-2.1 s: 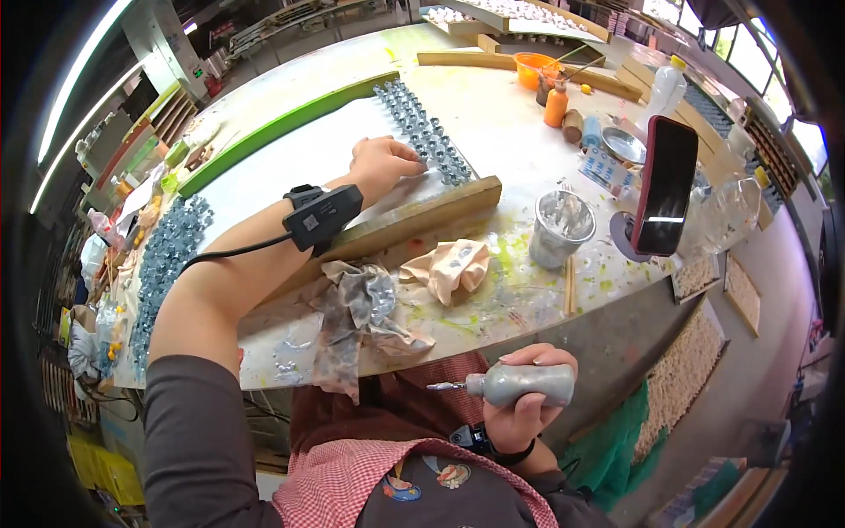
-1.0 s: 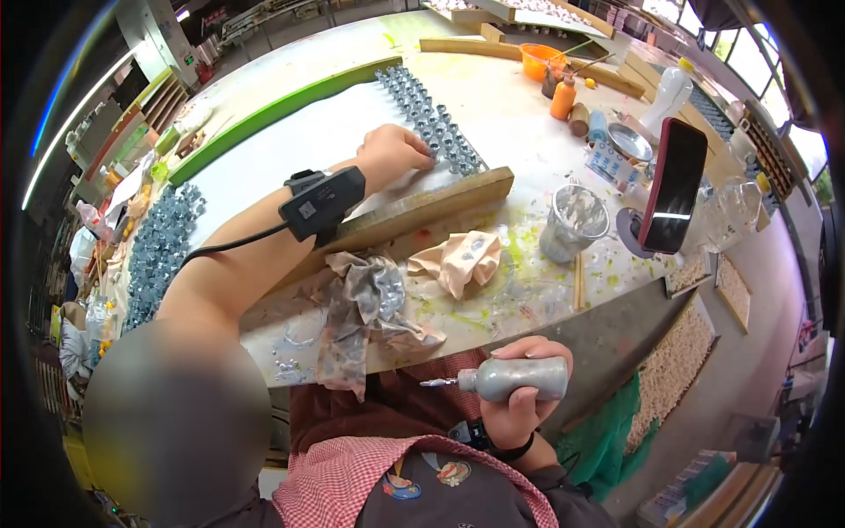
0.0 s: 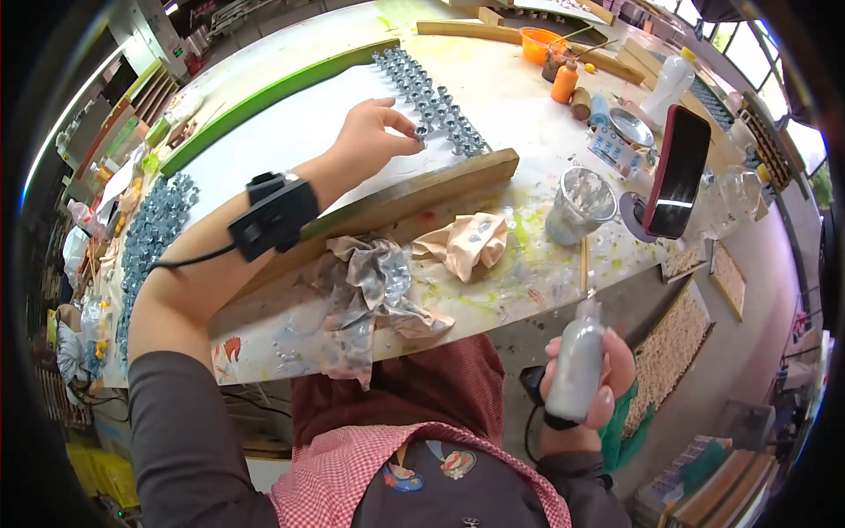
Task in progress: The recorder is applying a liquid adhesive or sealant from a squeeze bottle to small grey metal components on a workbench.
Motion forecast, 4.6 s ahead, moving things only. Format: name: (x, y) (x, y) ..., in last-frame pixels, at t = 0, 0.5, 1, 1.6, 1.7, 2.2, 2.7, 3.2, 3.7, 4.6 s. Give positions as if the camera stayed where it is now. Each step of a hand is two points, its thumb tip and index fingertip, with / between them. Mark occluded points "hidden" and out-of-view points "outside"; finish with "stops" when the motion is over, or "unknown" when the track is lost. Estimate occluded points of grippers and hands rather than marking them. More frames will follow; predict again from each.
grey squeeze bottle with needle tip: (577, 367) (572, 271) (541, 275) (530, 290) stops
small grey metal component: (421, 133) (346, 287) (326, 314) (323, 310) (325, 312) (319, 338) (332, 323) (329, 317) (328, 317) (319, 309)
grey-stained rag: (371, 293) (371, 293) (371, 293) (371, 293) (371, 293) (372, 289) (343, 301) (333, 304) (333, 302) (326, 293)
left hand: (414, 147)/(410, 138) (338, 307)/(341, 279) (322, 334)/(323, 310) (321, 331)/(322, 309) (323, 331)/(323, 310) (323, 356)/(318, 332) (323, 343)/(323, 320) (312, 327)/(315, 307) (307, 326)/(309, 304) (298, 314)/(294, 302)
right hand: (605, 397)/(615, 334) (559, 311)/(556, 270) (482, 341)/(521, 274) (493, 363)/(511, 313) (485, 373)/(507, 335) (416, 333)/(420, 329) (382, 330)/(378, 325) (359, 331)/(341, 319) (356, 323)/(341, 313) (342, 320)/(332, 312)

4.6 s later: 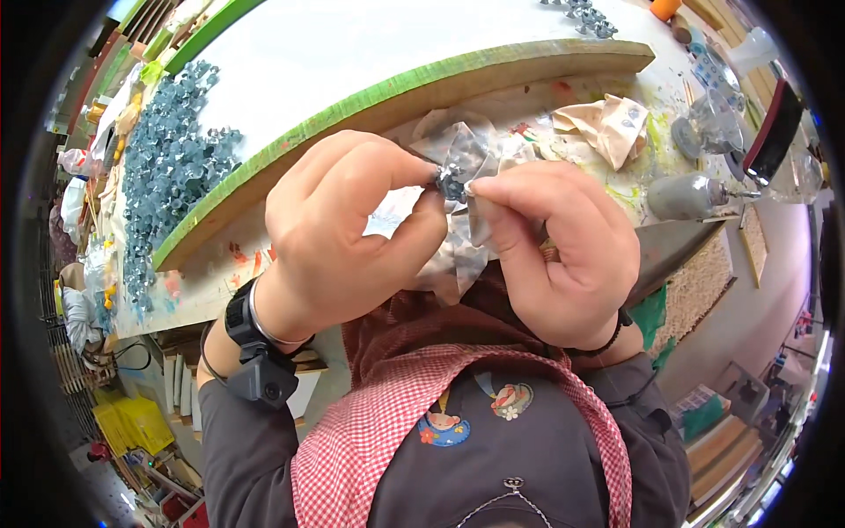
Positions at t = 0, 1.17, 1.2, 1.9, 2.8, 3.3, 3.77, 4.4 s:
grey squeeze bottle with needle tip: (683, 197) (683, 197) (683, 197) (683, 197) (700, 311) (592, 229) (567, 207) (570, 203)
small grey metal component: (453, 182) (438, 172) (438, 172) (429, 150) (412, 202) (397, 239) (413, 249) (412, 250)
grey-stained rag: (473, 158) (479, 189) (479, 189) (471, 185) stops
left hand: (411, 191)/(415, 170) (430, 190)/(426, 166) (432, 191)/(427, 167) (420, 183)/(423, 159) (402, 233)/(403, 209) (386, 258)/(390, 250) (397, 266)/(401, 257) (388, 271)/(399, 257)
right hand: (496, 200)/(495, 186) (553, 186)/(559, 166) (550, 184)/(558, 163) (668, 225)/(652, 186) (624, 376)/(734, 272) (627, 284)/(591, 148) (592, 222)/(546, 143) (603, 211)/(553, 140)

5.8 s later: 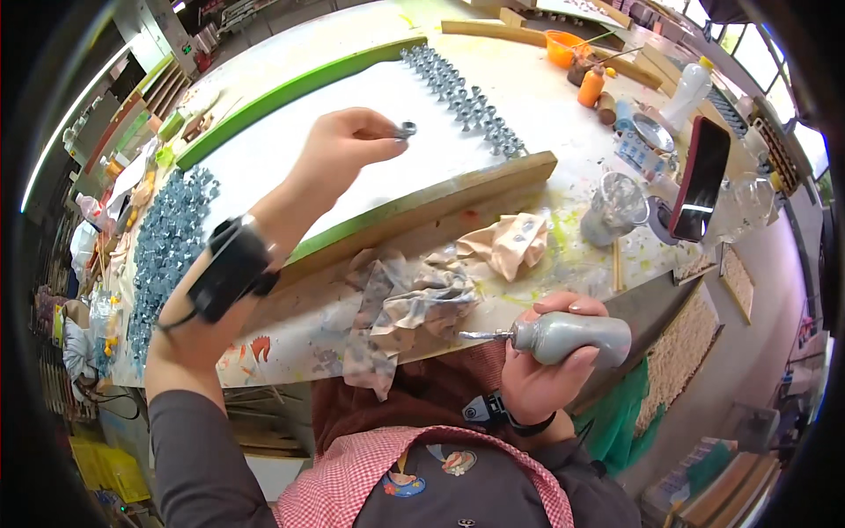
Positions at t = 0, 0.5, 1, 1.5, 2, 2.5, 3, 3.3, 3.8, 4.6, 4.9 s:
grey squeeze bottle with needle tip: (577, 339) (607, 341) (606, 339) (609, 337) (671, 322) (657, 180) (634, 188) (638, 190) (564, 195) (521, 313) (543, 423)
small grey metal component: (405, 131) (444, 138) (460, 133) (468, 136) (464, 138) hidden hidden hidden hidden hidden hidden
small grey metal component: hidden hidden hidden hidden hidden hidden (228, 251) (226, 247) (233, 257) (306, 340) (317, 340)
left hand: (399, 146)/(396, 138) (437, 148)/(433, 142) (454, 137)/(449, 131) (462, 139)/(457, 135) (459, 141)/(452, 136) (318, 192)/(302, 194) (224, 262)/(226, 245) (222, 260)/(223, 243) (232, 263)/(234, 248) (295, 338)/(301, 321) (306, 344)/(307, 328)
right hand: (601, 359)/(578, 302) (628, 359)/(607, 308) (626, 352)/(604, 306) (627, 350)/(605, 304) (688, 329)/(681, 288) (647, 184)/(665, 164) (629, 201)/(637, 173) (628, 200)/(639, 172) (554, 213)/(562, 166) (495, 356)/(539, 260) (520, 457)/(564, 385)

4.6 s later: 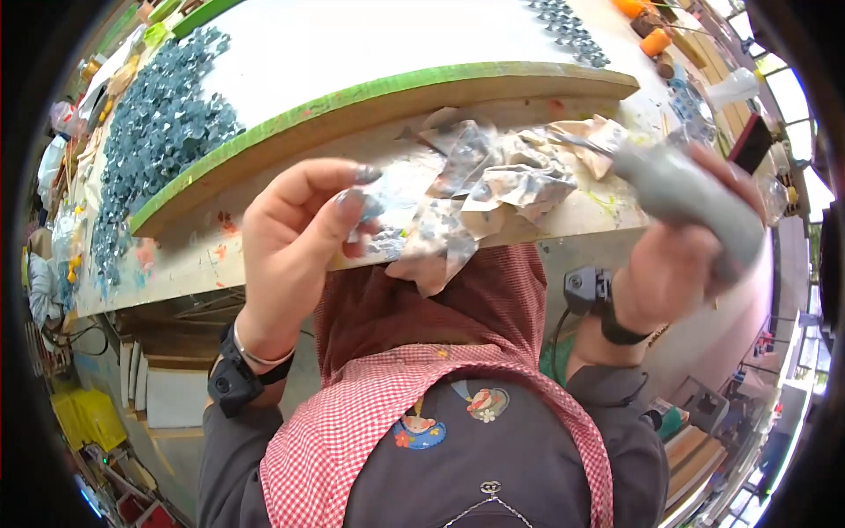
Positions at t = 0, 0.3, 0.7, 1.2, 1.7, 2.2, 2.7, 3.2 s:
grey squeeze bottle with needle tip: (689, 203) (676, 320) (571, 250) (555, 216) (549, 218) (575, 233) (570, 233) (561, 228)
small grey metal component: (368, 207) (380, 210) (399, 213) (408, 225) (405, 226) (410, 229) (402, 215) (408, 234)
left hand: (355, 202)/(362, 180) (361, 215)/(366, 193) (374, 224)/(377, 186) (380, 239)/(389, 210) (382, 241)/(384, 214) (377, 236)/(380, 208) (373, 229)/(380, 201) (384, 225)/(386, 210)
right hand: (698, 234)/(718, 162) (675, 352)/(701, 282) (586, 303)/(610, 219) (584, 252)/(579, 182) (584, 265)/(574, 178) (612, 272)/(614, 192) (608, 280)/(603, 192) (593, 257)/(596, 179)

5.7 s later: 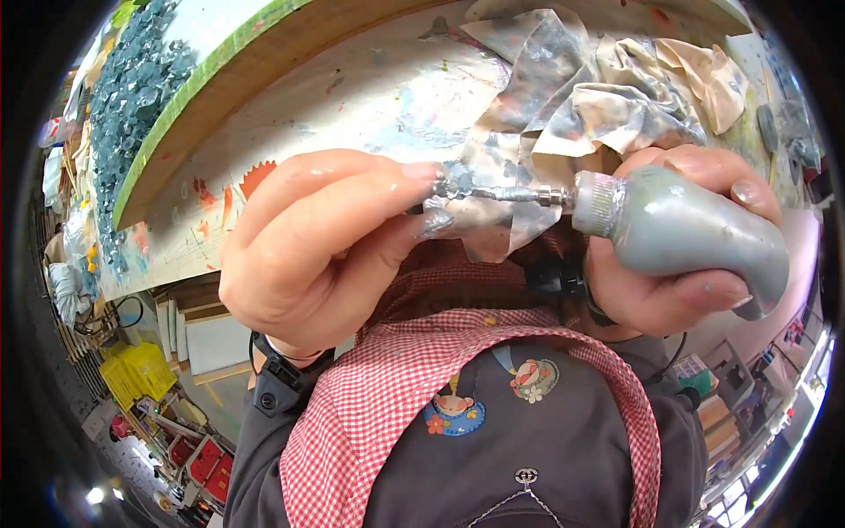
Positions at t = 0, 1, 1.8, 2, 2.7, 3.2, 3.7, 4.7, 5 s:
grey squeeze bottle with needle tip: hidden hidden hidden (704, 236) (674, 204) (680, 205) (693, 209) (706, 210) (699, 200)
small grey metal component: (453, 181) (449, 178) (445, 188) (445, 181) (448, 183) (452, 181) (454, 180) (443, 158) (443, 162)
left hand: (410, 210)/(401, 177) (408, 215)/(400, 182) (398, 196)/(388, 164) (390, 178)/(378, 151) (414, 170)/(397, 146) (410, 180)/(393, 151) (406, 184)/(387, 156) (387, 187)/(370, 153) (381, 188)/(372, 159)

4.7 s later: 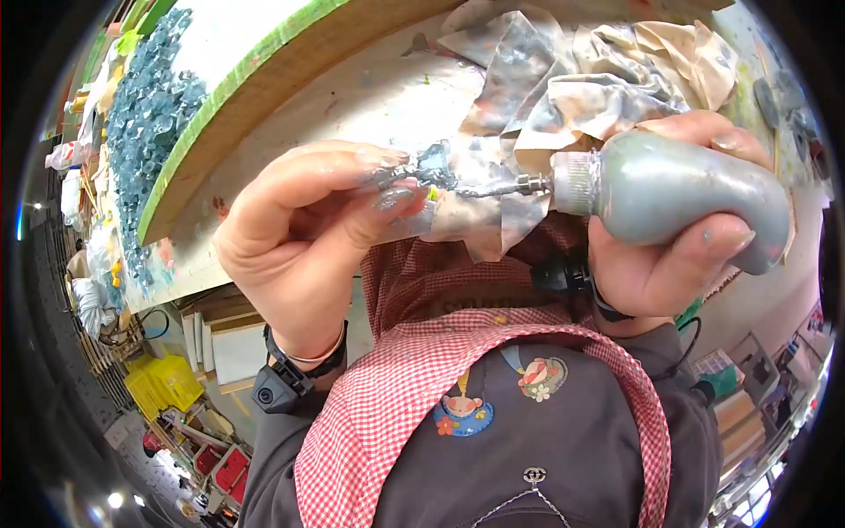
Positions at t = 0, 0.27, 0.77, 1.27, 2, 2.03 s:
grey squeeze bottle with needle tip: (688, 190) (676, 180) (703, 206) (698, 203) stops
small grey metal component: (428, 166) (430, 170) (419, 157) (393, 159) (429, 179) (431, 180)
left hand: (381, 197)/(359, 168) (378, 198)/(363, 172) (379, 187)/(356, 161) (376, 197)/(359, 171) (384, 185)/(386, 155) (386, 183)/(388, 156)
right hand: (744, 267)/(709, 114) (743, 260)/(717, 102) (747, 297)/(739, 138) (727, 267)/(729, 136) (725, 293)/(737, 153) (725, 286)/(734, 147)

